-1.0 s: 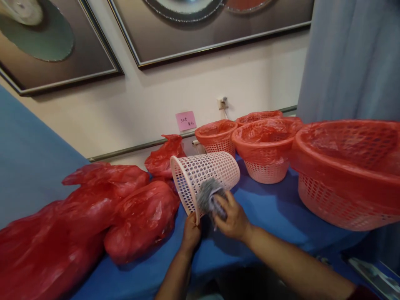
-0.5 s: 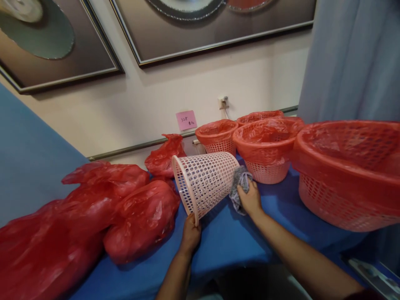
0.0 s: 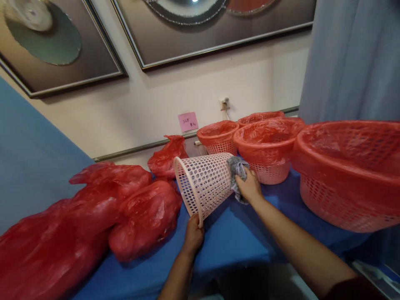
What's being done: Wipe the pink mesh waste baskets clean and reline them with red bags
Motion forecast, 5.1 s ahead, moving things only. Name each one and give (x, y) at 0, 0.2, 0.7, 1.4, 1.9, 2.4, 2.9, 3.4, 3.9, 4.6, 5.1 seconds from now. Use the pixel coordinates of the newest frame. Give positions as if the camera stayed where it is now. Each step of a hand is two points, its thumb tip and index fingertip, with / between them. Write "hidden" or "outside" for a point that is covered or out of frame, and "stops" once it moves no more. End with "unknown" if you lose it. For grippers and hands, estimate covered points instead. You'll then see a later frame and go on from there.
pale pink mesh waste basket: (206, 182) (206, 181) (208, 181) (206, 184) (206, 184) (208, 179) (207, 177) (206, 184) (217, 176) (205, 180) (204, 180)
gray cleaning cloth: (238, 176) (222, 181) (246, 189) (245, 194) (233, 185) (213, 200) (216, 188) (243, 185) (230, 198) (210, 207) (204, 217)
left hand: (207, 217)/(211, 212) (216, 222)/(216, 208) (213, 210)/(215, 204) (215, 221)/(215, 213) (214, 222)/(215, 215) (216, 224)/(216, 215) (217, 221)/(219, 214) (223, 229)/(221, 213) (214, 195)/(215, 191) (208, 215)/(209, 210) (203, 213)/(209, 214)
right hand: (235, 176)/(239, 168) (226, 193)/(223, 178) (244, 192)/(246, 181) (244, 191)/(247, 184) (236, 196)/(235, 181) (220, 217)/(213, 196) (222, 206)/(217, 186) (243, 193)/(243, 181) (235, 214)/(230, 201) (219, 218)/(214, 203) (212, 231)/(206, 214)

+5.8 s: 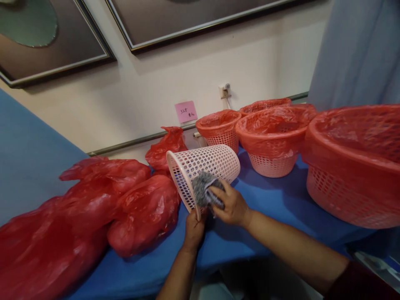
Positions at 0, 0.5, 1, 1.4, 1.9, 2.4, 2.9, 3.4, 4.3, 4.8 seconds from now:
gray cleaning cloth: (207, 190) (225, 179) (214, 194) (226, 177) (239, 175) (243, 173) (216, 194) (243, 175) (214, 199) (221, 186)
left hand: (208, 209)/(208, 203) (214, 209)/(211, 200) (208, 200)/(208, 194) (208, 203)/(209, 199) (212, 206)/(212, 202) (211, 207)/(212, 203) (217, 208)/(213, 199) (209, 212)/(210, 202) (211, 213)/(214, 204) (213, 212)/(218, 203)
right hand: (216, 200)/(211, 184) (227, 192)/(225, 177) (223, 203)/(217, 190) (227, 191)/(227, 177) (238, 176)/(240, 166) (242, 173)/(244, 165) (221, 212)/(215, 197) (243, 171)/(245, 164) (221, 218)/(214, 204) (227, 201)/(224, 186)

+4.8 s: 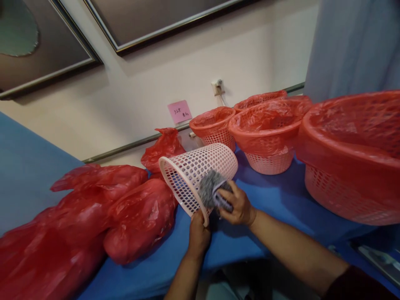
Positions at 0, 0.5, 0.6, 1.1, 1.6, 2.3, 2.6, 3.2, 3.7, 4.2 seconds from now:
gray cleaning cloth: (214, 190) (230, 175) (235, 173) (233, 174) (209, 192) (207, 198) (235, 174) (230, 175) (205, 206) (223, 178)
right hand: (221, 205)/(216, 190) (230, 181)/(231, 169) (234, 176)/(235, 165) (232, 177)/(234, 167) (218, 204)/(214, 189) (214, 214)/(207, 200) (234, 175)/(236, 165) (228, 181)/(231, 169) (212, 219)/(205, 205) (226, 187)/(227, 173)

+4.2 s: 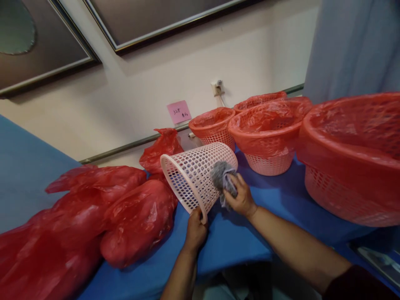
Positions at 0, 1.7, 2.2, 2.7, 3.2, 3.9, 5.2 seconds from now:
gray cleaning cloth: (223, 179) (209, 200) (224, 178) (231, 175) (202, 211) (203, 205) (215, 185)
left hand: (207, 216)/(211, 204) (207, 215)/(210, 210) (212, 222)/(209, 202) (202, 211)/(202, 202) (202, 215)/(205, 209) (205, 215)/(207, 208) (204, 215)/(209, 208)
right hand: (226, 188)/(227, 174) (217, 213)/(209, 199) (226, 189)/(225, 174) (231, 181)/(232, 169) (210, 225)/(202, 210) (210, 219)/(202, 205) (222, 199)/(214, 186)

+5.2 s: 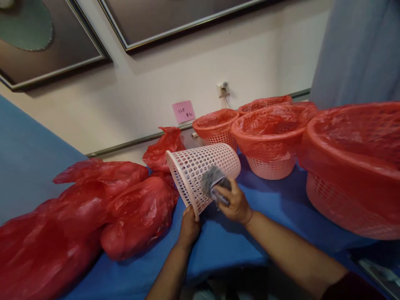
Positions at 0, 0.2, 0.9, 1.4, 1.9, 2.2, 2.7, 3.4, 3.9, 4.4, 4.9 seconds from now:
gray cleaning cloth: (215, 185) (202, 203) (205, 187) (230, 170) (215, 175) (227, 173) (231, 171) (197, 203) (230, 178) (223, 175) (203, 197)
left hand: (203, 214)/(208, 207) (204, 206)/(202, 197) (193, 205)/(196, 197) (195, 207)/(199, 198) (197, 210)/(202, 199) (196, 211)/(202, 198) (197, 210)/(204, 197) (197, 208)/(197, 207) (193, 211)/(198, 201) (197, 212)/(204, 196) (204, 207)/(208, 200)
right hand: (221, 199)/(214, 186) (211, 221)/(200, 209) (209, 203)/(204, 187) (228, 176)/(231, 163) (218, 187)/(216, 173) (225, 178)/(228, 165) (227, 176)/(229, 164) (207, 217)/(194, 205) (228, 177)/(230, 168) (222, 184)/(222, 170) (209, 211)/(199, 196)

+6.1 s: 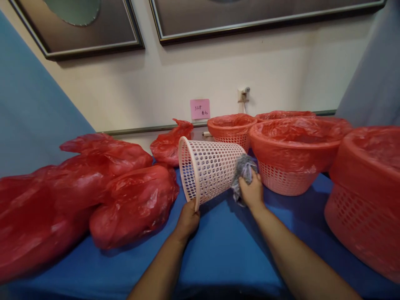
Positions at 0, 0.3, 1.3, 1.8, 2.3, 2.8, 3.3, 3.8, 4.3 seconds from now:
gray cleaning cloth: (243, 176) (216, 185) (211, 193) (230, 177) (211, 190) (227, 179) (243, 177) (209, 194) (244, 179)
left hand: (200, 213)/(211, 197) (202, 210)/(211, 201) (202, 209)/(208, 196) (200, 213)/(209, 197) (208, 201)/(209, 196) (202, 209)/(209, 195) (203, 213)/(214, 198) (206, 206)/(205, 193) (192, 206)/(197, 193)
right hand: (239, 179)/(242, 167) (222, 198)/(220, 181) (216, 208)/(210, 190) (230, 187)/(231, 172) (219, 206)/(211, 188) (228, 190)/(228, 173) (242, 175)/(246, 166) (215, 213)/(205, 195) (243, 175)/(247, 168)

